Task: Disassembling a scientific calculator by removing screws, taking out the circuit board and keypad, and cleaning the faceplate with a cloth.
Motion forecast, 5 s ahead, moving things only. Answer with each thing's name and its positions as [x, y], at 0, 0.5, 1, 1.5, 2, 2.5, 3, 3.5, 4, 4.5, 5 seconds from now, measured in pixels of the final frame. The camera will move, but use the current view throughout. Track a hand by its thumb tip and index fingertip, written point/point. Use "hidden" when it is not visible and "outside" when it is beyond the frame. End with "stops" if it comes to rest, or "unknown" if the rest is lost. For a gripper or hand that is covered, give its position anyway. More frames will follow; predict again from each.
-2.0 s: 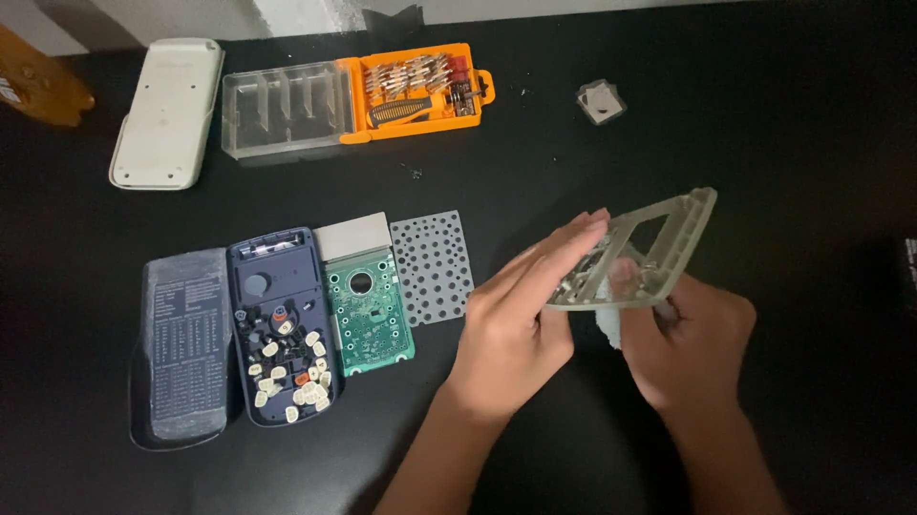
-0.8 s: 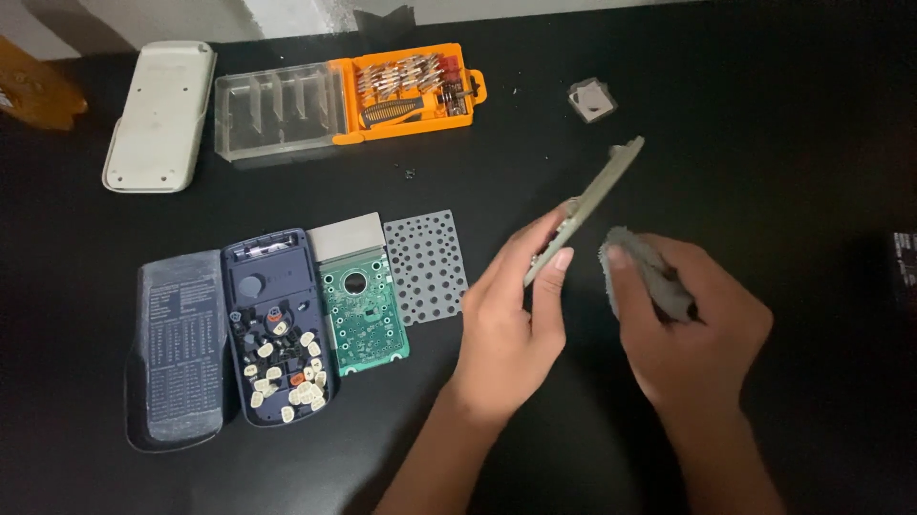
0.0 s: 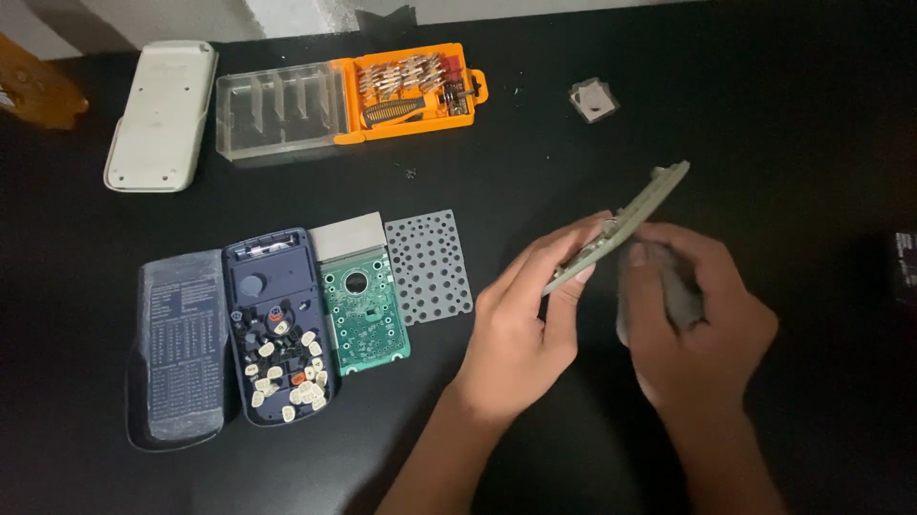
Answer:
pale gray calculator faceplate: [612, 233] [614, 231] [601, 227] [586, 224] [618, 240] [640, 265] [649, 280] [585, 222] [636, 263] [648, 263] [639, 254]
light blue cleaning cloth: [659, 289] [633, 295] [626, 301] [612, 320] [625, 307] [628, 320] [636, 338] [621, 302] [625, 325] [632, 328] [625, 323]
left hand: [578, 269]/[600, 225] [581, 270]/[601, 224] [587, 267]/[584, 234] [586, 264]/[582, 235] [589, 271]/[599, 240] [553, 294]/[617, 248] [565, 278]/[624, 256] [579, 265]/[569, 218] [588, 286]/[615, 257] [573, 285]/[617, 262] [581, 282]/[607, 256]
right hand: [642, 254]/[644, 234] [658, 251]/[645, 239] [643, 261]/[639, 244] [609, 276]/[605, 256] [631, 256]/[641, 250] [633, 261]/[638, 249] [637, 263]/[652, 253] [629, 257]/[637, 256] [623, 267]/[625, 259] [632, 270]/[637, 260] [624, 270]/[635, 268]

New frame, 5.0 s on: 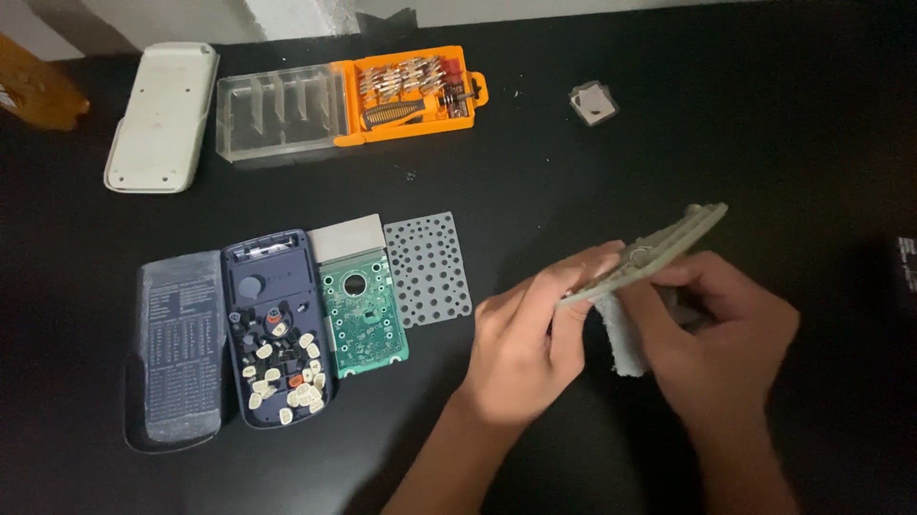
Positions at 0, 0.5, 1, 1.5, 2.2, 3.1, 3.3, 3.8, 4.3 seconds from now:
pale gray calculator faceplate: [639, 260] [642, 263] [576, 226] [588, 230] [638, 257] [631, 241] stops
light blue cleaning cloth: [625, 329] [628, 332] [615, 312] [617, 317] [620, 331] [616, 327] [614, 328] [613, 326] [614, 320]
left hand: [581, 288]/[607, 262] [584, 287]/[605, 262] [575, 266]/[571, 233] [588, 283]/[591, 241] [549, 302]/[606, 258] [576, 287]/[594, 251] stops

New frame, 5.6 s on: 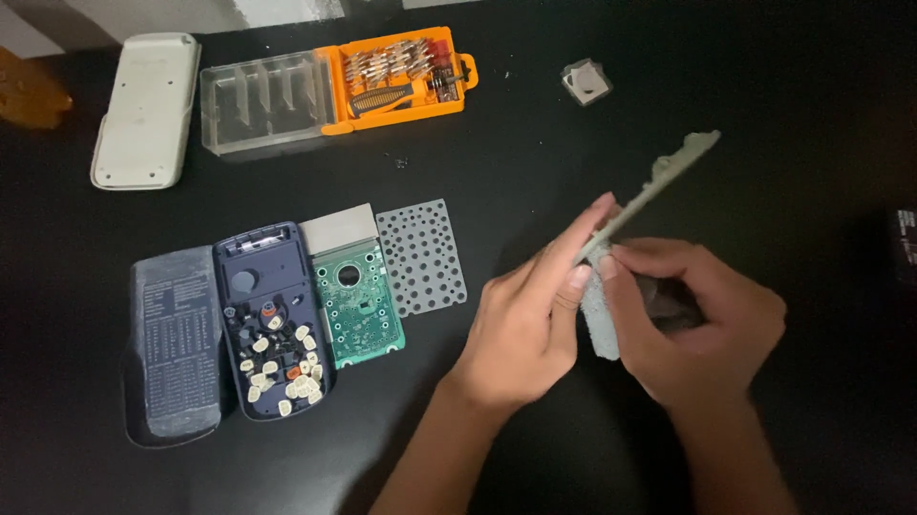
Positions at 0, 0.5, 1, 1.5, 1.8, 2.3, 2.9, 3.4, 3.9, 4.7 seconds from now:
pale gray calculator faceplate: [640, 200] [657, 211] [639, 219] [638, 224] [637, 216] [639, 225] [633, 222] [627, 217] [645, 232] [638, 223]
light blue cleaning cloth: [600, 308] [618, 321] [624, 336] [634, 333] [640, 336] [654, 350] [646, 346] [642, 344] [649, 355] [648, 355]
left hand: [580, 274]/[600, 208] [595, 276]/[631, 208] [604, 283]/[627, 209] [610, 292]/[551, 183] [614, 294]/[549, 188] [617, 299]/[576, 197] [608, 291]/[575, 204] [608, 291]/[558, 196] [626, 306]/[574, 196] [619, 299]/[541, 187]
right hand: [608, 259]/[613, 255] [627, 262]/[636, 267] [628, 268]/[635, 275] [627, 271]/[639, 267] [629, 276]/[639, 260] [636, 293]/[645, 276] [630, 291]/[640, 272] [630, 288]/[635, 274] [634, 299]/[644, 311] [632, 299]/[640, 300]

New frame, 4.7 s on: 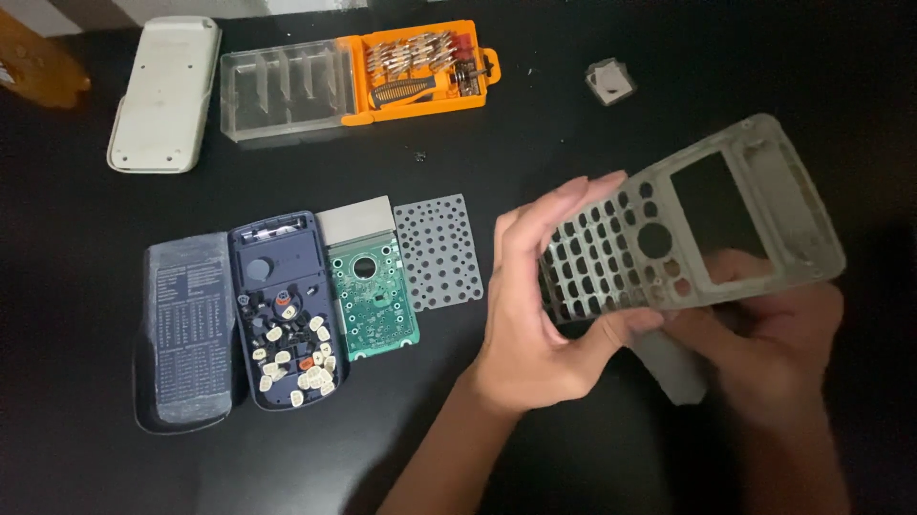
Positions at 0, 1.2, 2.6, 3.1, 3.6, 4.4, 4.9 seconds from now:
pale gray calculator faceplate: [676, 229] [685, 239] [697, 253] [704, 263] [702, 264] [713, 274] [716, 282]
left hand: [652, 305]/[576, 188] [659, 320]/[587, 178] [667, 333]/[603, 191] [666, 346]/[608, 200] [664, 345]/[612, 215] [664, 355]/[612, 236] [668, 361]/[617, 232]
right hand: [656, 306]/[664, 307] [650, 299]/[674, 311] [664, 305]/[674, 293] [667, 311]/[681, 283] [671, 311]/[680, 284] [664, 290]/[682, 279] [663, 296]/[685, 285]

